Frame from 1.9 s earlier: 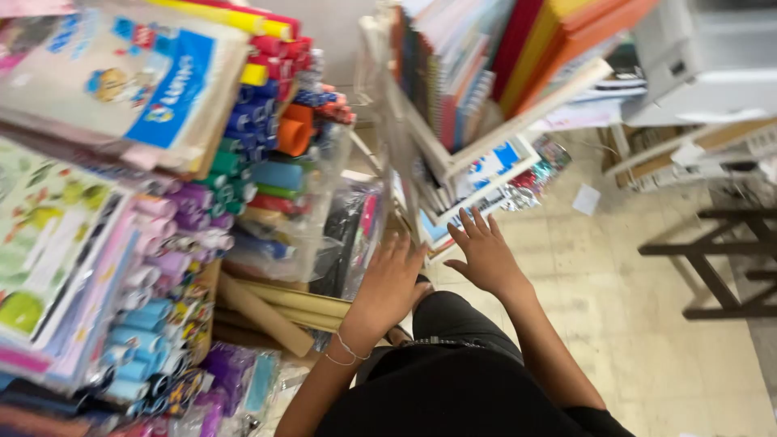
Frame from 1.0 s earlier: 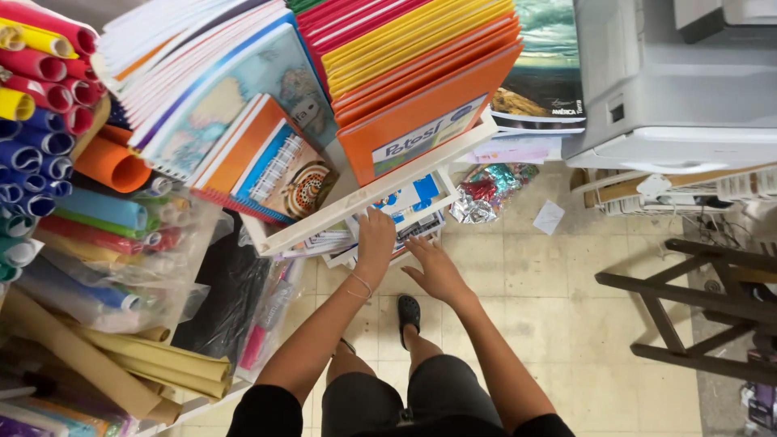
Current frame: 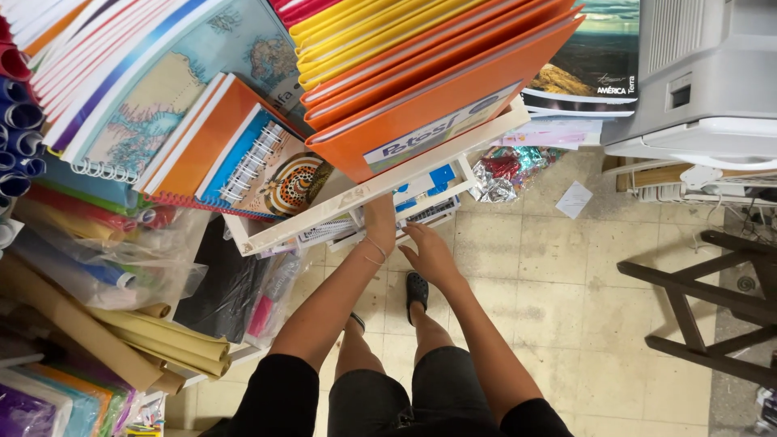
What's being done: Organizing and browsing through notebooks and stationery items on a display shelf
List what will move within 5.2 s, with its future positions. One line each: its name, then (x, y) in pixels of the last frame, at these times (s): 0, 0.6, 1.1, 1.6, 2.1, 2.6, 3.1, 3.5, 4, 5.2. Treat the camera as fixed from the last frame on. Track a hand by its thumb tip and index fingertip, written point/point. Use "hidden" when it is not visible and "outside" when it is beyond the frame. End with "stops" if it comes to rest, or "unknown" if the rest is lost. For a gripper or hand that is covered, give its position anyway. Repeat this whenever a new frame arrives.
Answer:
blue and white Luma paper packs: (422, 186) (420, 185) (466, 194) (451, 197) (445, 196) (422, 221) (456, 201) (448, 207) (398, 277) (157, 368)
left hand: (381, 192)/(380, 189) (390, 213)/(393, 225) (386, 237)/(390, 220) (401, 210)/(367, 184) (394, 210)/(395, 202) (420, 263)/(426, 250) (384, 217)/(387, 211) (387, 215)/(386, 226) (424, 315)/(426, 315) outside
right hand: (402, 247)/(401, 229) (408, 245)/(411, 221) (461, 218)/(453, 222) (455, 235)/(451, 235) (451, 233)/(442, 221) (424, 244)/(416, 230) (476, 233)/(474, 227) (471, 241)/(468, 232) (436, 319)/(423, 299) (177, 429)/(145, 417)

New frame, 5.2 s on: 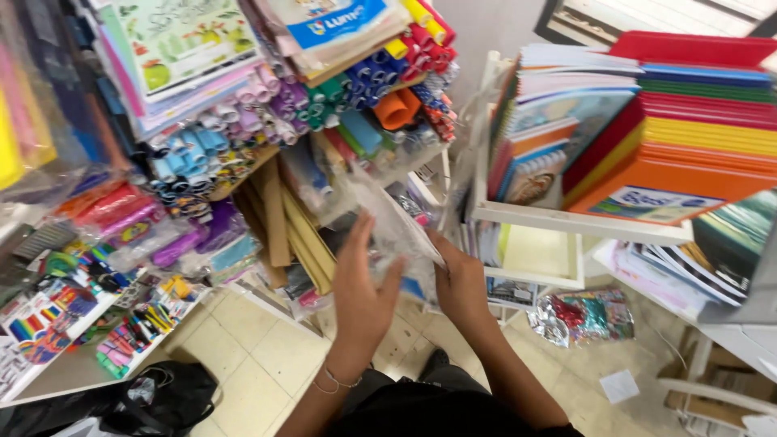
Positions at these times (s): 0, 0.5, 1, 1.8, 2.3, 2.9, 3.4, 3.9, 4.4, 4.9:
blue and white Luma paper packs: (395, 231) (288, 172) (255, 206) (285, 13) outside outside stops
left hand: (403, 255)/(373, 221) (235, 208)/(240, 207) (178, 181)/(186, 168) (256, 23)/outside outside outside (288, 86)/(289, 58) (316, 167)/(329, 137) (442, 264)/(478, 237) (599, 427)/(643, 427)
right hand: (437, 255)/(427, 237) (249, 265)/(251, 215) (272, 207)/(281, 195) (344, 23)/outside outside outside (301, 92)/(301, 60) (334, 174)/(364, 144) (447, 263)/(502, 255) (602, 423)/(669, 416)

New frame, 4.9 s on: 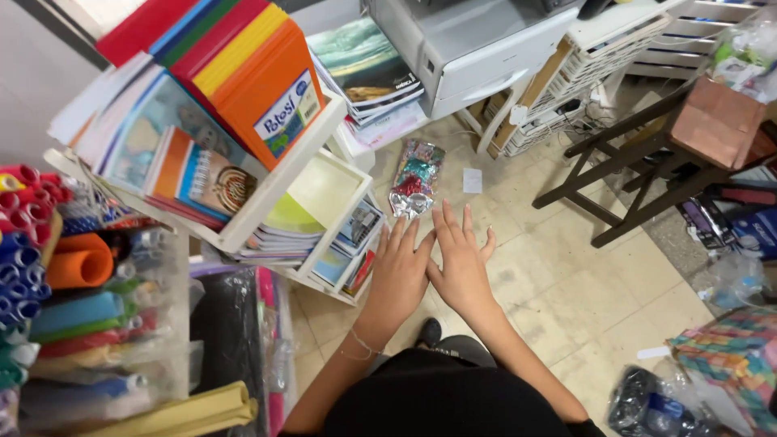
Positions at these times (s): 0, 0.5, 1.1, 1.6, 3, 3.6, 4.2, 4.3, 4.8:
bunch of lime, red and blue spiral notebooks: (289, 218) (289, 218) (289, 218) (289, 211) (307, 203) (309, 202) (317, 199) (317, 194) (311, 187)
left hand: (427, 262)/(435, 234) (396, 253)/(383, 217) (309, 249)/(274, 224) (309, 225)/(303, 211) (296, 213)/(269, 222) (274, 203)/(282, 213) (321, 216)/(327, 218) (320, 211)/(325, 212) (307, 191)/(318, 205)
right hand: (426, 259)/(434, 211) (392, 237)/(393, 193) (324, 255)/(300, 232) (310, 222)/(290, 209) (317, 194)/(314, 192) (321, 211)/(310, 204) (330, 210)/(316, 205) (328, 206)/(314, 201) (316, 193)/(303, 187)

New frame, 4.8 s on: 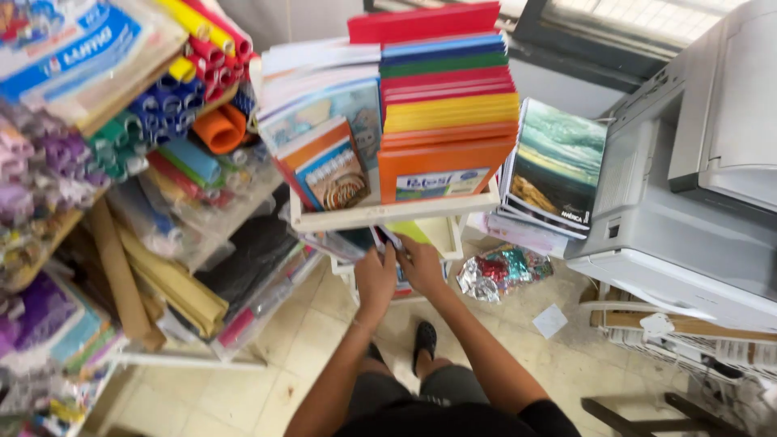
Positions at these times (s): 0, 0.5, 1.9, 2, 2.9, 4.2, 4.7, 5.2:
bunch of lime, red and blue spiral notebooks: (401, 235) (394, 243) (397, 257) (398, 257) (433, 234) (455, 222) (460, 224) (462, 222)
left hand: (389, 245)/(388, 259) (392, 256)/(382, 233) (371, 253)/(376, 244) (374, 254)/(353, 246) (421, 250)/(417, 238) (457, 248)/(451, 225) (462, 258)/(454, 228) (456, 254)/(452, 226)
right hand: (396, 250)/(392, 234) (395, 245)/(400, 254) (407, 272)/(401, 258) (408, 272)/(401, 259) (452, 237)/(454, 229) (462, 237)/(466, 229) (455, 246)/(466, 237) (448, 246)/(465, 237)

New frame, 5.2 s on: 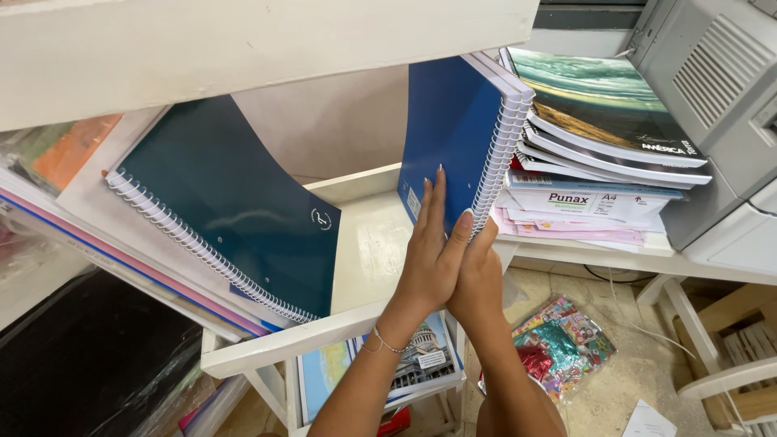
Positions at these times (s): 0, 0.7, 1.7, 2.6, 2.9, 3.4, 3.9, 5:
bunch of lime, red and blue spiral notebooks: (461, 146) (448, 162) (448, 162) (502, 127) (513, 120) (489, 128) stops
dark teal spiral notebook with blue back: (233, 209) (233, 209) (320, 171) (441, 151) (447, 148) (444, 161) stops
white paper pack with navy label: (103, 188) (103, 188) (103, 188) (103, 188) (103, 188) (103, 188) (275, 255) (270, 247)
left hand: (469, 214)/(441, 172) (252, 287)/(233, 267) (332, 253)/(309, 212) (433, 225)/(432, 187) (439, 224)/(434, 187) (241, 311)/(224, 294) (223, 301)/(220, 306) (223, 276)/(224, 273)
right hand: (447, 243)/(475, 215) (294, 292)/(294, 247) (359, 227)/(357, 216) (452, 218)/(471, 209) (449, 216)/(475, 205) (316, 281)/(317, 252) (269, 331)/(263, 267) (419, 212)/(453, 212)

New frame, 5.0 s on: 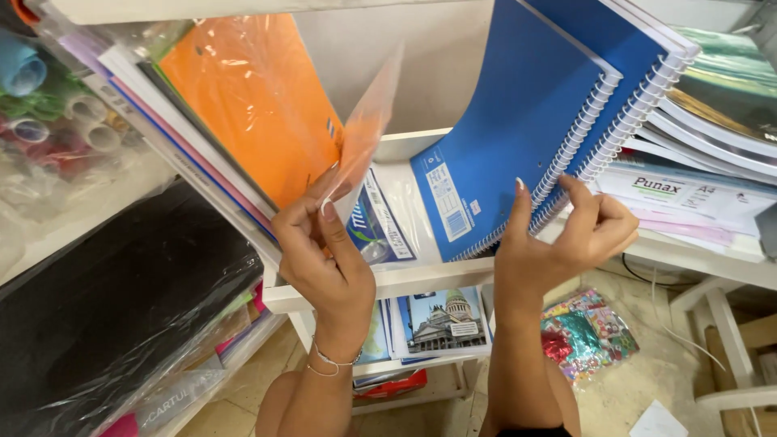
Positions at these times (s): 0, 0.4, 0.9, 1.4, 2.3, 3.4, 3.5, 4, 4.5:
bunch of lime, red and blue spiral notebooks: (625, 85) (630, 95) (626, 100) (604, 110) (655, 103) (660, 105) (659, 103) (652, 112) (651, 116)
dark teal spiral notebook with blue back: (510, 140) (526, 137) (524, 131) (504, 107) (562, 126) (560, 121) (559, 119) (560, 126) (562, 130)
white paper pack with navy label: (374, 188) (390, 205) (390, 204) (401, 203) (411, 213) (416, 215) (416, 214) (424, 209) (421, 207)
left hand: (320, 212)/(319, 209) (462, 224)/(480, 221) (505, 240)/(489, 194) (490, 205)/(478, 181) (517, 254)/(495, 219) (523, 251)/(505, 215) (524, 254)/(505, 216) (449, 288)/(461, 243) (409, 266)/(428, 229)
right hand: (521, 174)/(561, 178) (537, 172)/(541, 177) (526, 210)/(559, 190) (489, 193)/(540, 151) (589, 150)/(623, 162) (592, 165)/(591, 173) (593, 162)/(589, 167) (579, 171)/(580, 174) (567, 165)/(590, 159)

